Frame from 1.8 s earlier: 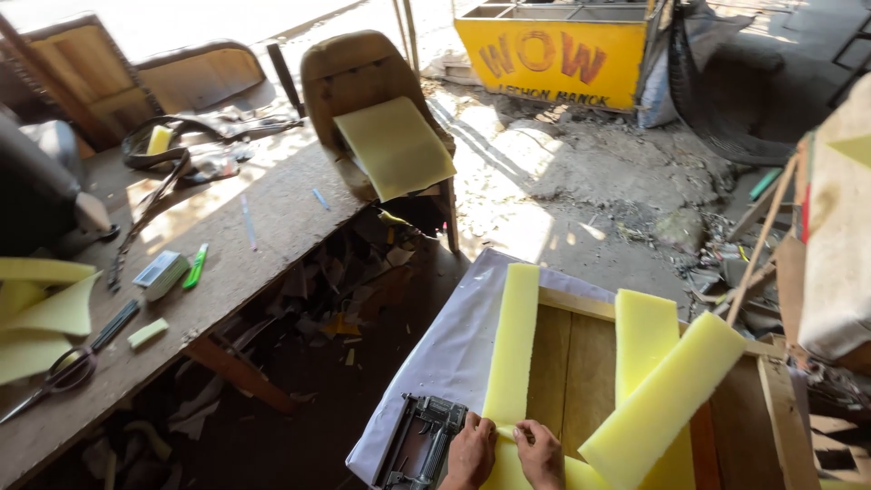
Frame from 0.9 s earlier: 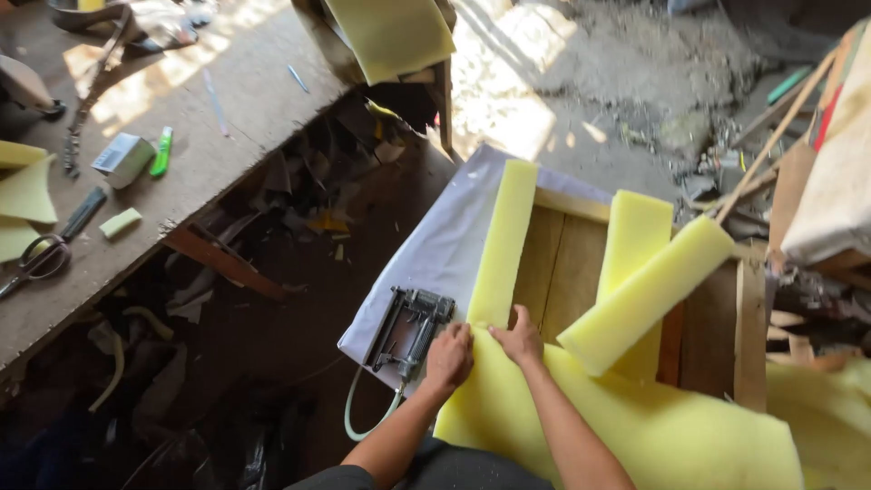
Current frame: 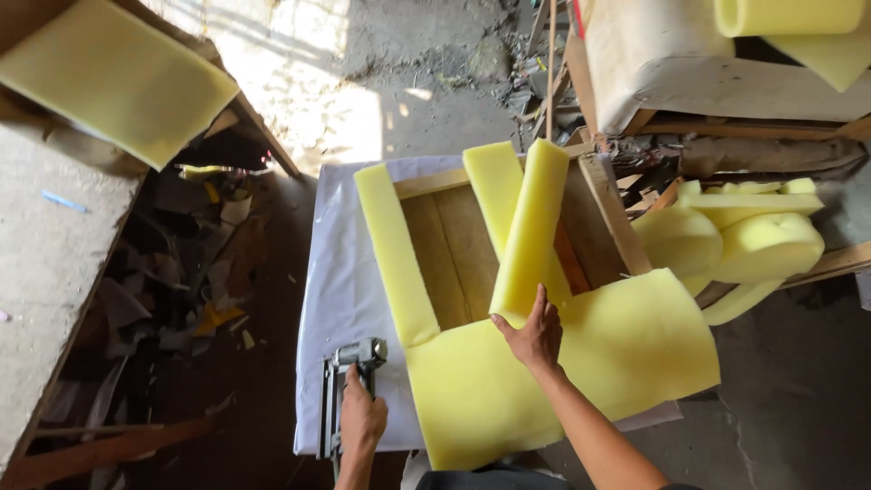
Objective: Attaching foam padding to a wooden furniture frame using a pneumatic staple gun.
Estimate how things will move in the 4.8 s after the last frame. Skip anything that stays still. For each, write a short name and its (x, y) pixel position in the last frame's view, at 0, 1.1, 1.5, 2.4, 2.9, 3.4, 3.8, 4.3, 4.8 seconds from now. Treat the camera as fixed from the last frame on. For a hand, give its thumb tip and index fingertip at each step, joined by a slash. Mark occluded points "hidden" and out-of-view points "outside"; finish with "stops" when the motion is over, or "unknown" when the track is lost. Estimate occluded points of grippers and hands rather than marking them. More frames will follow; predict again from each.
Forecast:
pneumatic staple gun: (350, 388) (544, 366) (558, 370) stops
narrow yellow foam strip: (531, 231) (703, 245) (712, 205) (615, 184) (622, 193) (609, 193) (613, 196) (632, 188) (614, 182)
left hand: (374, 403)/(352, 365) (577, 393)/(561, 347) (594, 377)/(577, 355) (640, 248)/(614, 253) (638, 257)/(616, 260) (632, 267)/(609, 270) (638, 270)/(613, 274) (659, 279)/(644, 261) (645, 260)/(637, 258)
right hand: (494, 316)/(542, 285) (704, 318)/(710, 293) (726, 280)/(715, 264) (650, 278)/(647, 278) (655, 271)/(656, 251) (642, 262)/(639, 258) (649, 268)/(642, 264) (654, 269)/(645, 250) (630, 267)/(626, 261)

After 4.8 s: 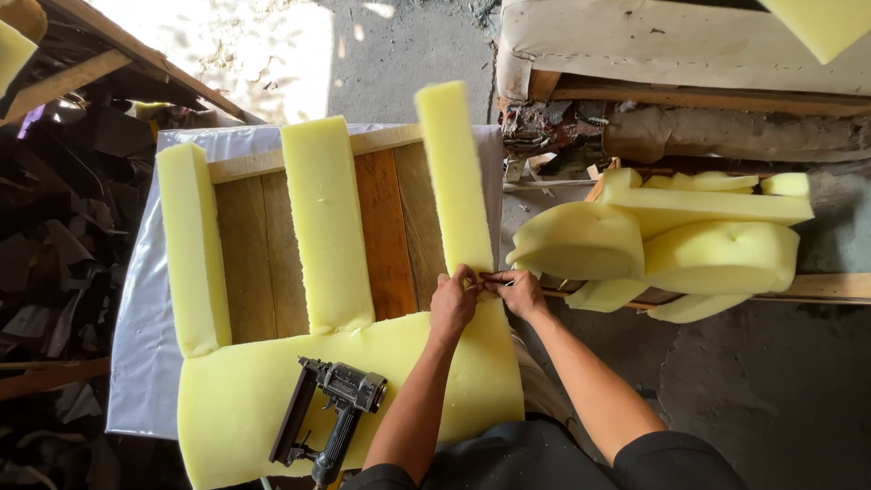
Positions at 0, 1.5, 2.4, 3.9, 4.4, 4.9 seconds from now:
pneumatic staple gun: (331, 411) (330, 403) (462, 318) (477, 306) (460, 385) (467, 393)
left hand: (482, 287)/(474, 282) (364, 430)/(321, 401) (462, 343)/(455, 331) (479, 335)/(474, 333) (450, 425)/(461, 375) (479, 437)/(471, 386)

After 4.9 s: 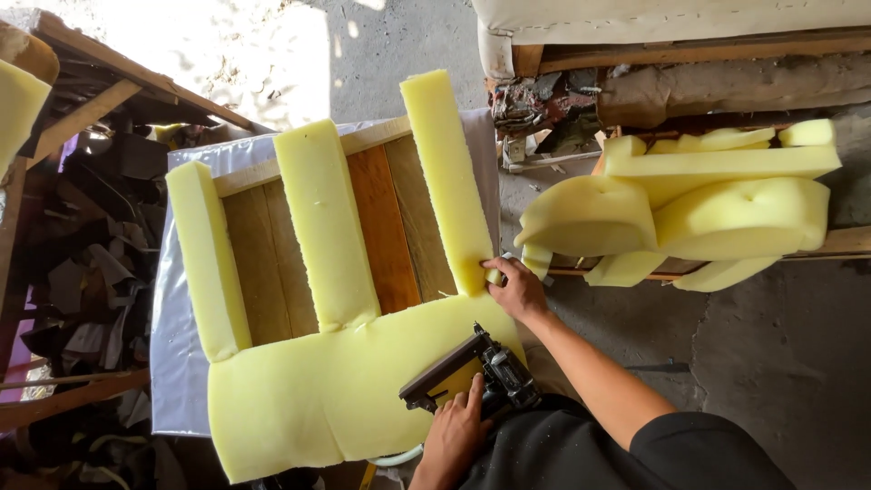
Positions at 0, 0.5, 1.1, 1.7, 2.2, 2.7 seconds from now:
left hand: (488, 423)/(477, 375) (475, 291)/(483, 287) (475, 280)/(478, 278) (476, 292)/(472, 294) (471, 302)/(474, 297) (476, 400)/(467, 379)
right hand: (489, 284)/(484, 266) (489, 286)/(482, 270) (498, 279)/(491, 276) (491, 287)/(492, 286) (491, 287)/(503, 276) (469, 286)/(496, 291)

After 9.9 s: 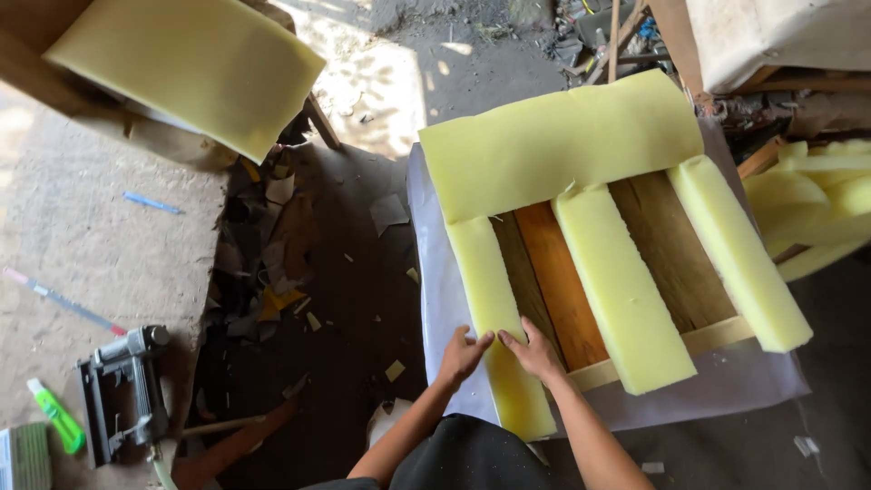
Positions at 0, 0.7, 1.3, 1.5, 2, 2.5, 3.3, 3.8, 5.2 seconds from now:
pneumatic staple gun: (125, 392) (125, 392) (125, 392) (125, 392) (125, 392) (125, 392) (125, 392) (125, 392) (145, 409)
left hand: (495, 333)/(468, 329) (505, 360)/(488, 355) (518, 386)/(499, 382) (515, 385)/(497, 380) (520, 389)/(500, 384) (524, 393)/(499, 389) (528, 395)/(503, 389) (527, 400)/(504, 396) (189, 427)/(132, 426)
right hand: (498, 333)/(521, 318) (500, 330)/(515, 323) (500, 338)/(518, 325) (504, 359)/(522, 363) (505, 354)/(522, 362) (508, 362)/(529, 319) (486, 352)/(498, 301) (487, 353)/(490, 315) (487, 357)/(491, 318)

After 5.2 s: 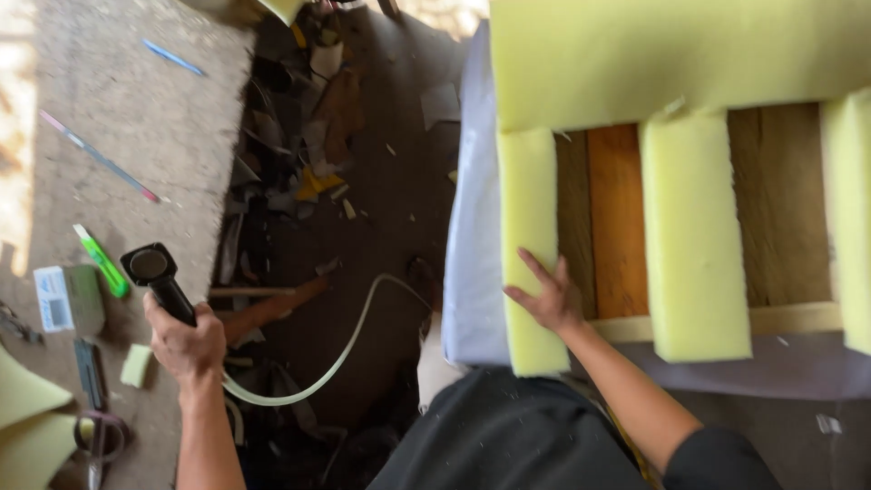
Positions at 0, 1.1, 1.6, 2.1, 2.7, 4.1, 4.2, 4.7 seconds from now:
pneumatic staple gun: (158, 279) (522, 403) (533, 389) (556, 390) (562, 386) (432, 245) (440, 234) (466, 219)
left hand: (199, 303)/(146, 292) (533, 438)/(526, 439) (540, 415)/(539, 428) (554, 416)/(560, 426) (560, 413)/(555, 421) (409, 267)/(409, 260) (413, 256)/(408, 252) (437, 233)/(431, 231)
right hand: (508, 292)/(523, 252) (500, 297)/(513, 254) (501, 299)/(516, 252) (502, 297)/(516, 253) (506, 297)/(518, 251) (498, 268)/(527, 237) (497, 265)/(524, 237) (523, 231)/(525, 236)

